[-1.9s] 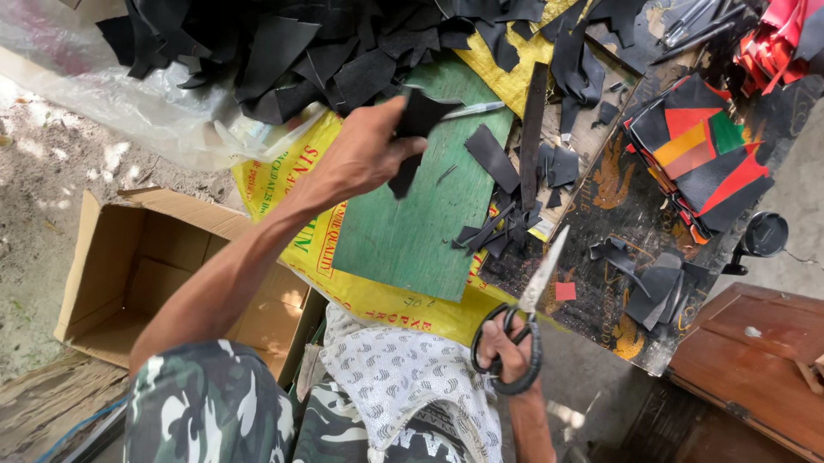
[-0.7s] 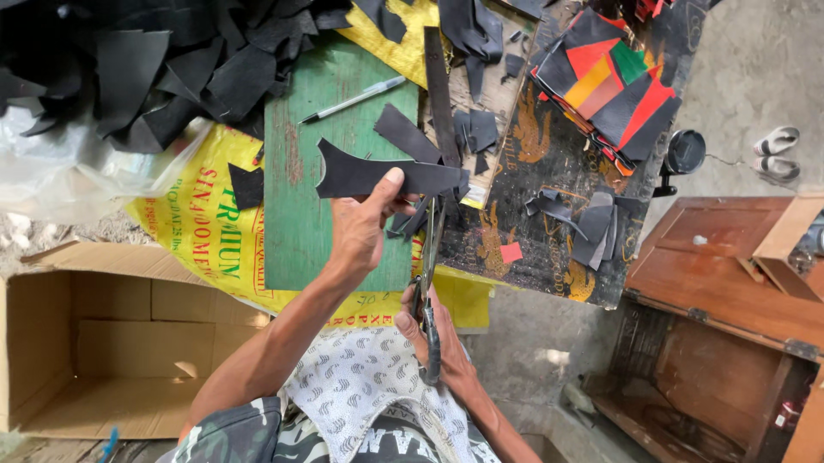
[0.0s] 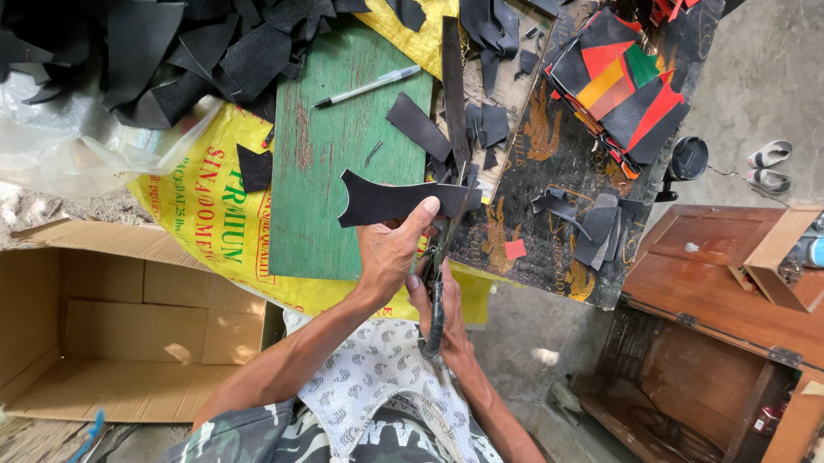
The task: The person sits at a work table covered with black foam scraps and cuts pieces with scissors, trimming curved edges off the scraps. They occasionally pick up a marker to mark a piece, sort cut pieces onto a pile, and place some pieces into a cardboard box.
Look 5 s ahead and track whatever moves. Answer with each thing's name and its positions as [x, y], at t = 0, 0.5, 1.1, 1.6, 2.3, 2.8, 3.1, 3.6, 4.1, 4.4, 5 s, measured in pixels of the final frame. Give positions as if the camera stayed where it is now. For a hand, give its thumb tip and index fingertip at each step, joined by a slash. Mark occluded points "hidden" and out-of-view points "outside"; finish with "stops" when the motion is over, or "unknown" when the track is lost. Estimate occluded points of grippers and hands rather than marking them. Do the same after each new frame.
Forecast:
black-handled scissors: [440, 261] [433, 264] [431, 273] [434, 266] [427, 273] [427, 268] [429, 264] stops
black foam piece with notched end: [397, 201] [388, 211] [386, 206] [387, 163] [391, 158] [398, 163] [399, 161] stops
left hand: [431, 203]/[430, 208] [420, 209]/[420, 207] [420, 208]/[418, 206] [394, 197]/[340, 116] [398, 198]/[397, 146] [405, 205]/[404, 150] [407, 202]/[406, 148] [408, 199]/[408, 147] stops
right hand: [409, 274]/[417, 273] [408, 280]/[409, 287] [407, 279]/[413, 303] [399, 293]/[411, 298] [400, 314]/[408, 291] [403, 294]/[410, 290] [408, 288]/[414, 290] [414, 285]/[418, 291] [422, 293]/[420, 294] [422, 290]/[421, 297] [418, 283]/[423, 301]

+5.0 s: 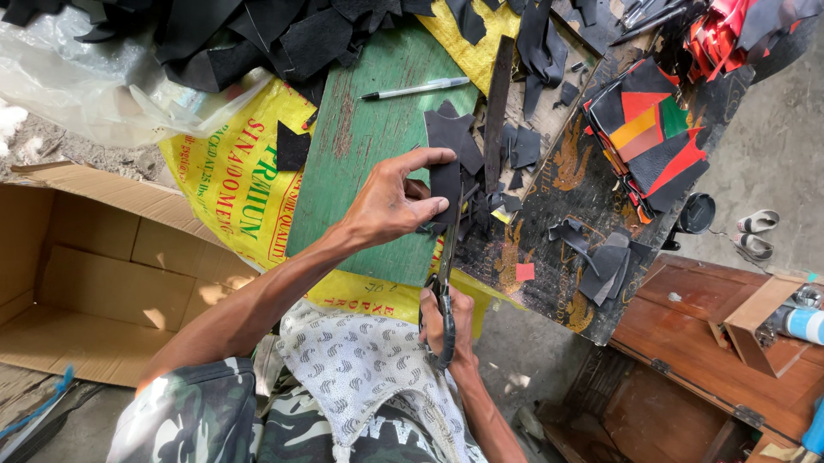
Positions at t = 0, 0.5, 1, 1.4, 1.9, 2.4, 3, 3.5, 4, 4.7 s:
black foam piece with notched end: [445, 171] [452, 181] [451, 184] [451, 184] [449, 185] [446, 199] [450, 220] stops
left hand: [442, 205]/[451, 158] [443, 207]/[453, 170] [444, 199]/[447, 164] [445, 200]/[449, 163] [443, 199]/[447, 164] [442, 198]/[451, 170] [446, 217]/[454, 181] stops
right hand: [426, 291]/[426, 309] [422, 289]/[423, 298] [428, 295]/[425, 301] [427, 292]/[423, 306] [425, 290]/[426, 310] [415, 299]/[415, 293] [421, 287]/[422, 292] stops

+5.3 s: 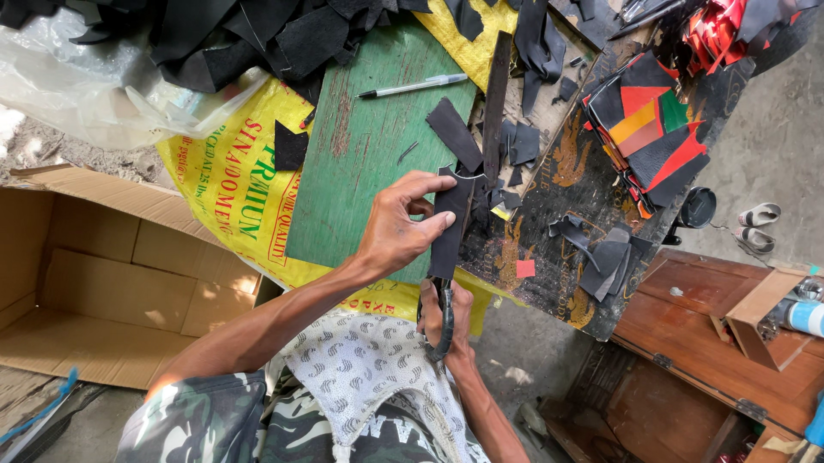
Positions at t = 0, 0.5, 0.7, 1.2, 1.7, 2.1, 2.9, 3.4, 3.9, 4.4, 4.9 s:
black-handled scissors: [445, 280] [454, 277] [459, 263] [506, 220] [490, 224] [449, 267] [454, 251] [454, 252] [453, 252] [453, 252] [458, 260]
black foam piece with notched end: [451, 221] [455, 238] [450, 227] [447, 208] [423, 189] [416, 165] [423, 180] stops
left hand: [449, 216]/[454, 182] [452, 233]/[462, 198] [449, 228]/[454, 193] [428, 216]/[435, 186] [445, 203]/[444, 182] [447, 185]/[444, 162] [456, 200]/[454, 176] [457, 199]/[453, 171] [456, 199]/[451, 171] [454, 199]/[451, 172] [448, 206]/[440, 183]
right hand: [425, 280]/[424, 297] [430, 282]/[427, 292] [433, 273]/[429, 289] [467, 227]/[465, 240] [451, 239]/[448, 240] [419, 292]/[425, 279] [424, 272]/[429, 275] [431, 278]/[429, 282] [433, 280]/[430, 287] [432, 277]/[430, 294] [429, 269]/[429, 290]

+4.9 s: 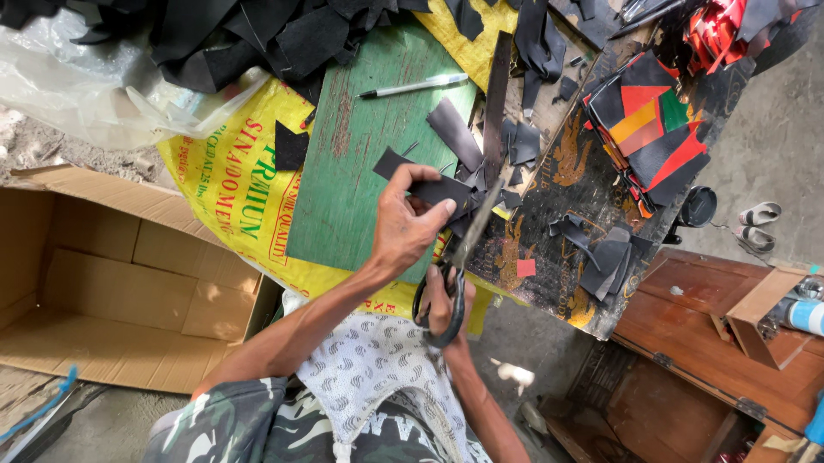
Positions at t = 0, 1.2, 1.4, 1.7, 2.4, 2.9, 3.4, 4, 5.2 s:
black-handled scissors: [458, 260] [455, 274] [454, 275] [452, 274] [496, 208] [489, 207] [491, 215] stops
black foam piece with notched end: [422, 180] [447, 227] [446, 227] [446, 229] [391, 104] [412, 76] [414, 80] [510, 231] [606, 256]
short black foam strip: [453, 132] [453, 132] [453, 132] [453, 132] [453, 132] [453, 132] [451, 133] [516, 257] [605, 261]
thin jagged foam offcut: [570, 231] [570, 231] [570, 231] [570, 231] [570, 231] [570, 231] [570, 231] [570, 231] [540, 160]
left hand: [449, 207]/[441, 183] [451, 236]/[461, 201] [448, 238]/[459, 203] [448, 239]/[459, 206] [390, 110]/[382, 83] [413, 82]/[415, 47] [409, 81]/[413, 63] [501, 267]/[517, 226] [519, 172]/[523, 146]
right hand: [429, 269]/[430, 290] [425, 276]/[427, 277] [426, 277]/[427, 278] [428, 279]/[427, 284] [477, 240]/[513, 233] [475, 188]/[483, 186] [451, 152]/[470, 129] [514, 268]/[517, 254] [587, 263]/[611, 265]

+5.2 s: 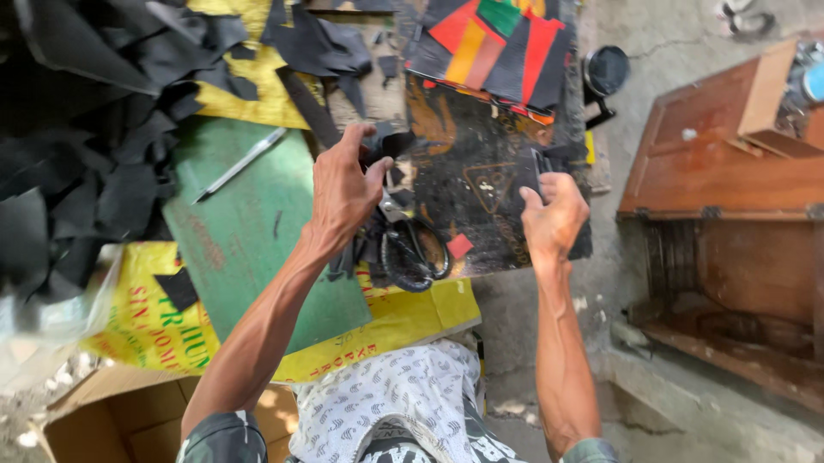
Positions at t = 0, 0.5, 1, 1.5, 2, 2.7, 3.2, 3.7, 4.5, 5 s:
long pointed black foam scrap: [77, 45] [77, 45] [77, 45] [77, 45] outside outside outside outside outside outside
small curved black foam piece: hidden hidden hidden hidden hidden [130, 68] [130, 68] [121, 68] [285, 201] [269, 198]
left hand: [386, 164]/[372, 140] [332, 183]/[319, 164] [279, 219]/[273, 216] [262, 213]/[259, 205] outside outside outside outside outside outside
right hand: [523, 190]/[543, 180] [494, 181]/[499, 170] [279, 43]/[287, 8] [122, 25]/outside outside outside outside [97, 32]/outside [315, 170]/[314, 141] [143, 75]/[142, 19]

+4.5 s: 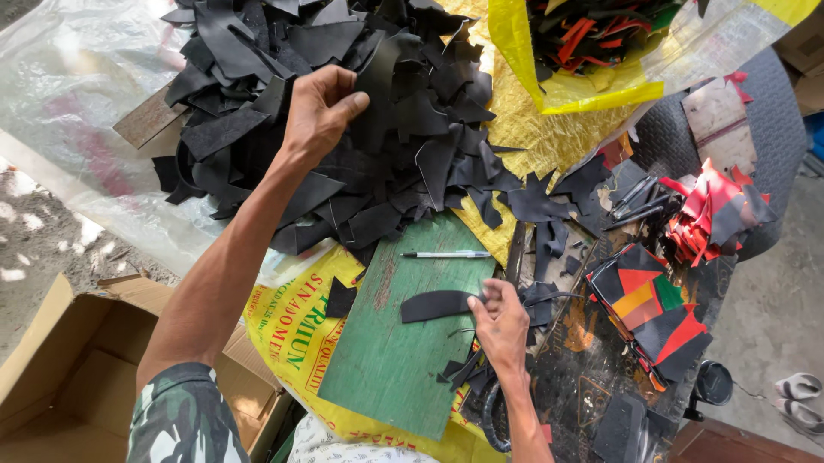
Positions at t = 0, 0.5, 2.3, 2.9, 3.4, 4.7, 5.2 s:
bunch of black foam scraps: hidden [331, 78] outside outside [207, 3] hidden hidden
wide angular black foam scrap: hidden hidden [460, 135] [460, 150] [443, 137] [406, 182] [410, 224]
left hand: [365, 95]/[362, 89] [376, 122]/[367, 97] outside outside [336, 86]/[303, 41] [395, 175]/[391, 147] [402, 176]/[397, 171]
right hand: [473, 301]/[487, 283] [435, 178]/[464, 155] [468, 132]/[474, 116] [464, 145]/[473, 127] [447, 140]/[448, 121] [421, 200]/[419, 161] [431, 271]/[419, 261]

